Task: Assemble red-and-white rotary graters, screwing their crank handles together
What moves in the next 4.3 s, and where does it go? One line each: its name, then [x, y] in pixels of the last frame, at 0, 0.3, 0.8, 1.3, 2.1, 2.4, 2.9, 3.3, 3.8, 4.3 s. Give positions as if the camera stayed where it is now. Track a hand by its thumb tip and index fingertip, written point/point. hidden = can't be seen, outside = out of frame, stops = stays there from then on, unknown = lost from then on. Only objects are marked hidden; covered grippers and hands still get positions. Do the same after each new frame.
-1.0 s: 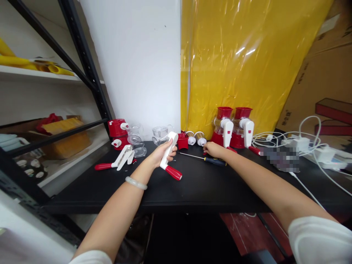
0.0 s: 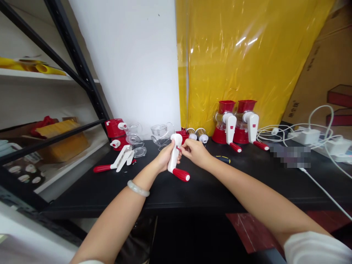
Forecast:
white crank handle with red grip: [174, 155] [177, 159] [176, 158] [176, 159] [177, 155] [173, 151] [174, 148] [177, 148] [176, 145] [179, 141]
small red latch button: [178, 147] [180, 147] [180, 149] [181, 151] [179, 144] [178, 141] [178, 139] [180, 140] [178, 137] [182, 140]
left hand: [175, 138]/[180, 150] [180, 141]/[183, 151] [179, 141]/[182, 152] [179, 142]/[183, 155] [180, 149]/[185, 151] [179, 148]/[180, 146] [180, 147]/[177, 137] [182, 148]/[178, 137] [181, 145]/[174, 135] [183, 147]/[177, 134]
right hand: [181, 149]/[185, 152] [182, 148]/[185, 152] [181, 152]/[181, 150] [180, 155]/[183, 150] [183, 153]/[186, 138] [197, 138]/[197, 134] [206, 148]/[205, 147] [207, 148]/[205, 149] [199, 142]/[198, 143] [183, 147]/[185, 148]

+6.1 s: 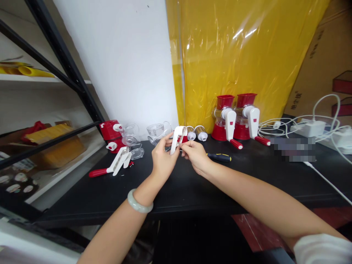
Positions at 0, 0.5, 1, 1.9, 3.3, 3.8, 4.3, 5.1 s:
white crank handle with red grip: [177, 141] [175, 141] [178, 144] [180, 148] [178, 138] [178, 142] [154, 122] [174, 137]
white handle cover plate: [119, 164] [119, 164] [119, 164] [119, 164] [119, 164] hidden hidden [184, 132]
small red latch button: [180, 139] [179, 139] [180, 139] [182, 141] [181, 133] [180, 141] [155, 113] hidden
left hand: [180, 147]/[173, 134] [179, 147]/[172, 133] [182, 148]/[174, 133] [185, 149]/[175, 134] [182, 136]/[180, 127] [177, 149]/[180, 132] [159, 120]/[156, 109] [179, 134]/[173, 127]
right hand: [179, 146]/[182, 148] [176, 145]/[180, 147] [178, 144]/[186, 143] [180, 145]/[185, 132] unknown

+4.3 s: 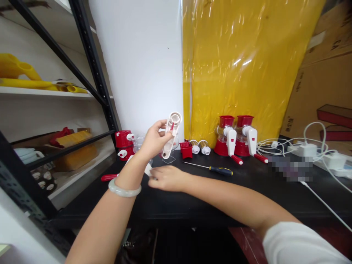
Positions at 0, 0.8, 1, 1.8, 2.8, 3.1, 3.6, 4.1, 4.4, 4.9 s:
white crank handle with red grip: [171, 135] [184, 148] [185, 148] [193, 162] [196, 165] [195, 163] [195, 163] stops
white handle cover plate: hidden [192, 145] [191, 148] [200, 163] [201, 168] [201, 166] [201, 167] [201, 167] [202, 167] [203, 169]
left hand: [176, 134]/[173, 125] [189, 146]/[183, 139] [191, 147]/[184, 139] [199, 159]/[198, 146] [200, 162]/[201, 153] [200, 162]/[201, 151] [200, 161]/[201, 150] [200, 162]/[200, 149] [201, 163]/[201, 150] [204, 167]/[204, 158]

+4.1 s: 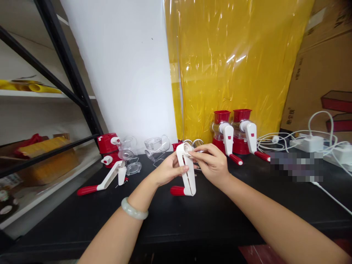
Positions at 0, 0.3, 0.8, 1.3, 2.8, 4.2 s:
white crank handle with red grip: [185, 170] [186, 170] [186, 171] [184, 169] [178, 160] [177, 160]
white handle cover plate: [191, 175] [192, 175] [192, 178] [190, 180] [186, 161] [186, 163]
left hand: [190, 169]/[191, 152] [191, 170]/[192, 152] [193, 175]/[195, 162] [197, 174]/[193, 161] [190, 166]/[184, 154] [189, 168]/[182, 156]
right hand: [197, 156]/[188, 154] [197, 157]/[188, 154] [197, 160]/[191, 158] [193, 168]/[191, 168] [189, 166]/[187, 162] [189, 168]/[187, 167]

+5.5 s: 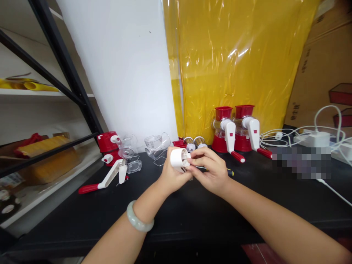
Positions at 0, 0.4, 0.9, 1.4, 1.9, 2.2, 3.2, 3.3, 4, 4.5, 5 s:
white crank handle with red grip: [178, 160] [179, 161] [183, 166] [186, 161] [192, 152] [192, 152] [189, 156] [188, 154] [144, 158] [164, 161] [166, 164]
white handle cover plate: [186, 162] [187, 164] [188, 181] [184, 168] [190, 156] [190, 157] [185, 163] [184, 160] hidden hidden hidden
black and yellow screwdriver: [229, 173] [229, 173] [229, 173] [229, 173] [229, 173] [229, 173] [229, 173] [229, 173] [229, 173] [204, 170] [210, 169]
left hand: [193, 168]/[182, 155] [192, 167]/[185, 157] [195, 171]/[188, 157] [196, 164]/[194, 157] [195, 165]/[193, 162] [195, 160]/[191, 163] [193, 161]/[192, 160] [191, 160]/[191, 158] [153, 166]/[149, 160] [167, 169]/[166, 165] [168, 171]/[167, 166]
right hand: [190, 167]/[189, 166] [191, 167]/[191, 167] [189, 163]/[196, 148] [191, 154]/[190, 140] [198, 143]/[201, 135] [197, 145]/[200, 136] [190, 154]/[192, 138] [188, 153]/[190, 138] [188, 171]/[185, 169] [214, 173]/[212, 171] [219, 172]/[215, 169]

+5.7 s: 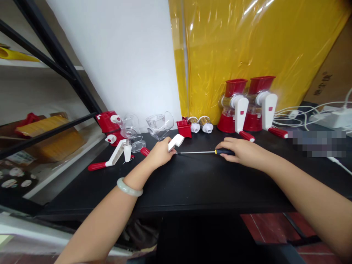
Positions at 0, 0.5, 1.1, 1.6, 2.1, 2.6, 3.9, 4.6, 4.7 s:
white crank handle with red grip: [173, 144] [173, 143] [174, 142] [172, 141] [176, 141] [173, 143] [149, 135] [153, 138] [153, 138]
black and yellow screwdriver: [216, 152] [216, 151] [216, 150] [221, 140] [195, 125] [189, 124] [212, 127] [210, 131] [210, 131]
left hand: [175, 152]/[174, 146] [175, 151]/[174, 146] [176, 151]/[175, 145] [176, 151]/[175, 144] [187, 152]/[182, 142] [188, 151]/[181, 145] [164, 137]/[162, 132] [167, 140]/[166, 135] [168, 140]/[166, 135]
right hand: [222, 154]/[217, 151] [222, 153]/[217, 150] [222, 153]/[217, 149] [224, 146]/[223, 145] [187, 147]/[194, 141] [184, 148]/[190, 143] [218, 138]/[217, 134] stops

